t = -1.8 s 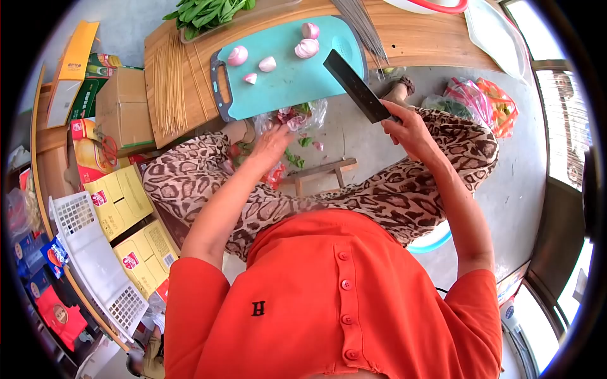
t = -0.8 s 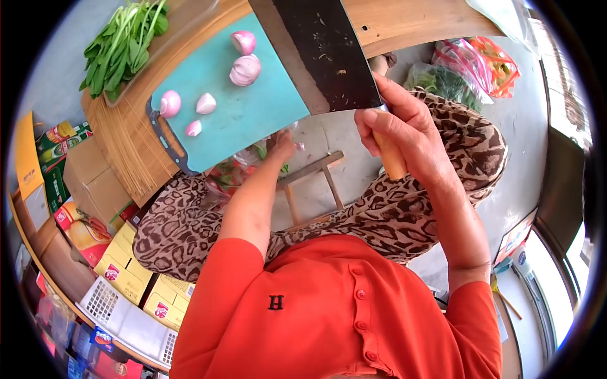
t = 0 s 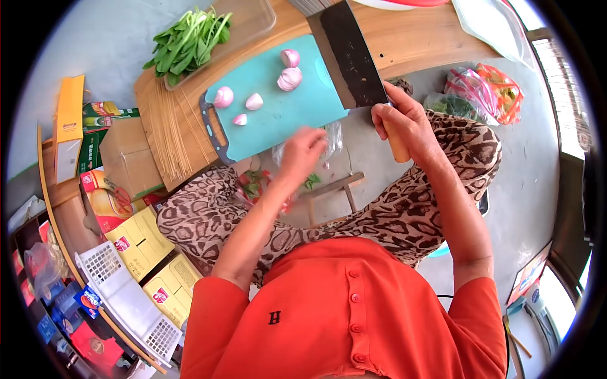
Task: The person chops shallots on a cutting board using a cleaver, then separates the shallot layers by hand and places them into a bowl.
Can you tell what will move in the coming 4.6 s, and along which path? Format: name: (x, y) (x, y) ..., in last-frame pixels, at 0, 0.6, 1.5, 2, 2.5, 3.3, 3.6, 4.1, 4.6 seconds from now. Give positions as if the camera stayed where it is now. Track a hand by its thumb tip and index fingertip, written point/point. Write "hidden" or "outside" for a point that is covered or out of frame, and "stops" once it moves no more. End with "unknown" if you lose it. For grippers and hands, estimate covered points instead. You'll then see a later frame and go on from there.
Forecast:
cleaver with black blade and wooden handle: (353, 62) (358, 76) (320, 108) (318, 107) (318, 105) (325, 108) (309, 115) (307, 117) (324, 111)
large peeled pink shallot piece: (289, 79) (297, 82) (296, 90) (296, 90) (296, 89) (283, 101) (283, 106) stops
left hand: (325, 143)/(323, 135) (300, 83)/(288, 75) (294, 96)/(286, 90) (293, 93)/(287, 91) (293, 92)/(286, 89) (284, 107)/(276, 98) (284, 108)/(275, 104) stops
right hand: (379, 108)/(367, 84) (378, 118)/(369, 96) (351, 142)/(343, 118) (347, 140)/(342, 117) (346, 137)/(340, 117) (349, 137)/(345, 124) (346, 147)/(339, 125) (348, 150)/(339, 128) (351, 143)/(343, 124)

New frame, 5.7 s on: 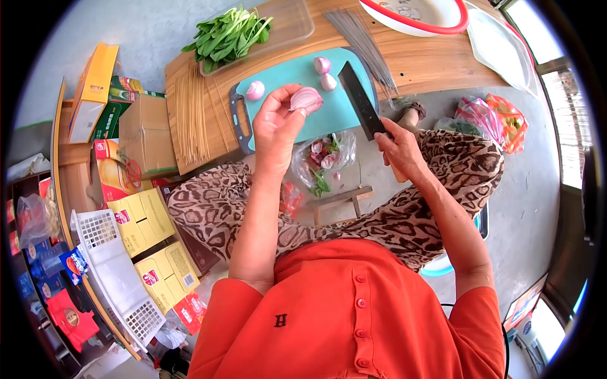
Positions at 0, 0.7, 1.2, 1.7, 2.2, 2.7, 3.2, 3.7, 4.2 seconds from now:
cleaver with black blade and wooden handle: (363, 106) (370, 103) (374, 100) (376, 99) (369, 99) (353, 105) (350, 107) (346, 103) (345, 102)
large peeled pink shallot piece: (305, 100) (277, 112) (274, 117) stops
peeled pink shallot wedge: (328, 82) (328, 82) (328, 82) (299, 73) (272, 66) stops
peeled pink and white shallot piece: (322, 65) (322, 65) (322, 65) (322, 65) (331, 85) (331, 95) stops
left hand: (306, 111)/(299, 88) (276, 118)/(268, 108) (320, 81)/(312, 73) (296, 79)/(290, 69) (331, 88)/(324, 81) (331, 98)/(324, 92) stops
right hand: (377, 136)/(374, 121) (382, 132)/(378, 118) (387, 131)/(382, 118) (389, 131)/(385, 117) (383, 132)/(380, 118) (373, 141)/(370, 120) stops

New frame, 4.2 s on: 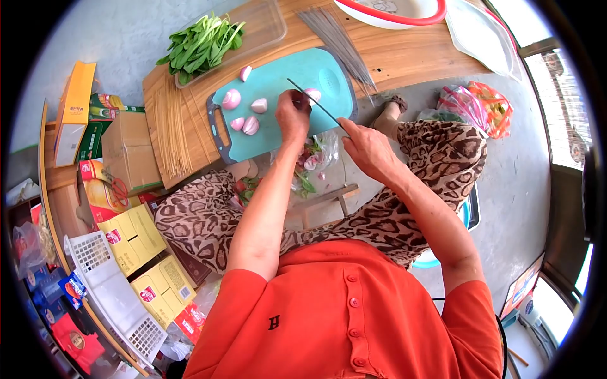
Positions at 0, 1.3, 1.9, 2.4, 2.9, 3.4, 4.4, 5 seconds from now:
cleaver with black blade and wooden handle: (319, 105) (317, 99) (310, 102) (314, 101) (320, 109) (322, 108) (313, 120) (313, 119)
peeled pink and white shallot piece: (304, 99) (291, 79) stops
peeled pale pink shallot piece: (230, 99) (234, 96) (233, 95) (266, 89) (295, 113) (300, 109) hidden (298, 111)
left hand: (306, 100)/(299, 95) (241, 94)/(236, 85) (236, 99)/(221, 95) (267, 97)/(258, 86) (291, 116)/(283, 108) (299, 117)/(294, 109) unknown
right hand: (349, 140)/(345, 122) (342, 130)/(338, 118) (332, 131)/(331, 120) (336, 131)/(333, 120) (343, 137)/(339, 128) (345, 139)/(342, 124) (341, 152)/(337, 133) (341, 151)/(337, 133)

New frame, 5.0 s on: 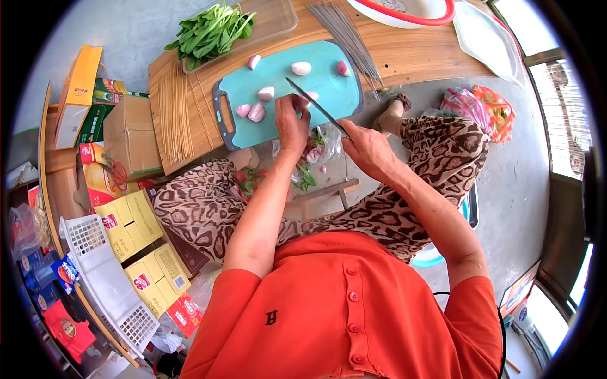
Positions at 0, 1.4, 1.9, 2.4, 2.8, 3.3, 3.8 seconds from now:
cleaver with black blade and wooden handle: (320, 108) (310, 100) (319, 89) (358, 76) (357, 85) (325, 113) (325, 117)
peeled pale pink shallot piece: (304, 101) (300, 102) (279, 91) stops
peeled pale shallot wedge: hidden (310, 95) (310, 95) (312, 91) (316, 92) (296, 104) (295, 104)
left hand: (305, 108)/(299, 101) (302, 107)/(297, 99) (281, 98)/(276, 88) (319, 95)/(302, 82) (315, 98)/(309, 84) (299, 109)/(292, 100) (296, 105)/(291, 102)
right hand: (346, 140)/(343, 123) (340, 127)/(339, 122) (341, 116)/(338, 114) (367, 106)/(367, 111) (368, 116)/(367, 113) (357, 147)/(354, 128) (358, 150)/(354, 132)

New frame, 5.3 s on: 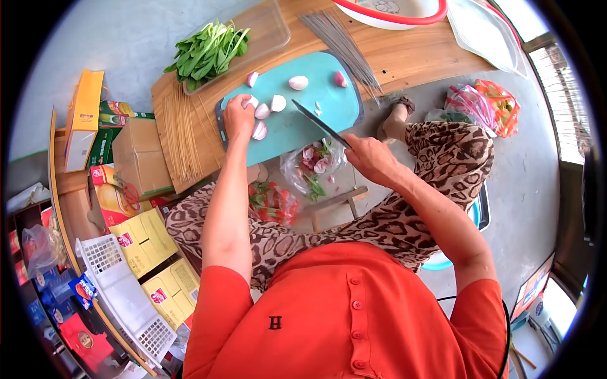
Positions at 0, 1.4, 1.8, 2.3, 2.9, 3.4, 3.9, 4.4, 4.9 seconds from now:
cleaver with black blade and wooden handle: (322, 123) (327, 122) (317, 128) (315, 133) (314, 134) (310, 128) (319, 127) (344, 111) (345, 112)
peeled pink and white shallot piece: (299, 82) (299, 82) (299, 82) (299, 82) (299, 82) (299, 82) (299, 82) (301, 84) (297, 98)
peeled pale pink shallot piece: (278, 103) (303, 122) (295, 127) (293, 128) (292, 129) (294, 127) (263, 89) stops
left hand: (250, 103)/(248, 100) (304, 124)/(298, 120) (295, 128)/(288, 124) (294, 128)/(287, 124) (294, 128)/(287, 125) (296, 128)/(289, 126) (261, 93)/(258, 86) (297, 87)/(295, 76) (297, 104)/(291, 92)
right hand: (349, 152)/(349, 142) (352, 152)/(351, 140) (350, 161)/(346, 144) (350, 164)/(348, 151) (350, 162)/(349, 154) (342, 152)/(343, 149) (350, 156)/(347, 145) (362, 141)/(361, 134) (363, 143)/(361, 135)

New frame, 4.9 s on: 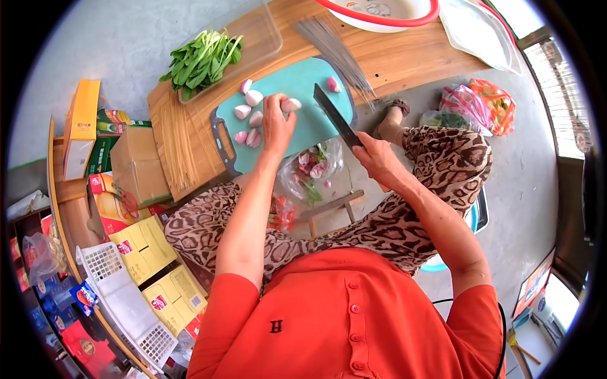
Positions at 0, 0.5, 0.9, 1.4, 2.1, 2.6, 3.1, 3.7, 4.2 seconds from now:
cleaver with black blade and wooden handle: (339, 118) (325, 132) (317, 141) (315, 141) (307, 133) (335, 98) (355, 87) (345, 96) (341, 102)
peeled pink and white shallot piece: (291, 105) (294, 132) (295, 132) (296, 136) (297, 135) (277, 123) stops
peeled purple shallot wedge: (333, 84) (333, 84) (333, 84) (333, 84) (333, 84) (333, 84) (330, 84) (300, 99) (299, 110)
left hand: (291, 110)/(285, 99) (297, 138)/(289, 129) (297, 139)/(293, 132) (297, 137)/(293, 129) (299, 139)/(294, 130) (311, 88)/(310, 78) (331, 90)/(329, 80) (298, 101)/(297, 90) (293, 110)/(293, 107)
right hand: (357, 149)/(355, 141) (349, 161)/(346, 146) (351, 170)/(348, 159) (351, 169)/(349, 162) (342, 158)/(339, 152) (356, 135)/(357, 121) (370, 123)/(372, 115) (363, 130)/(364, 121) (360, 136)/(360, 126)

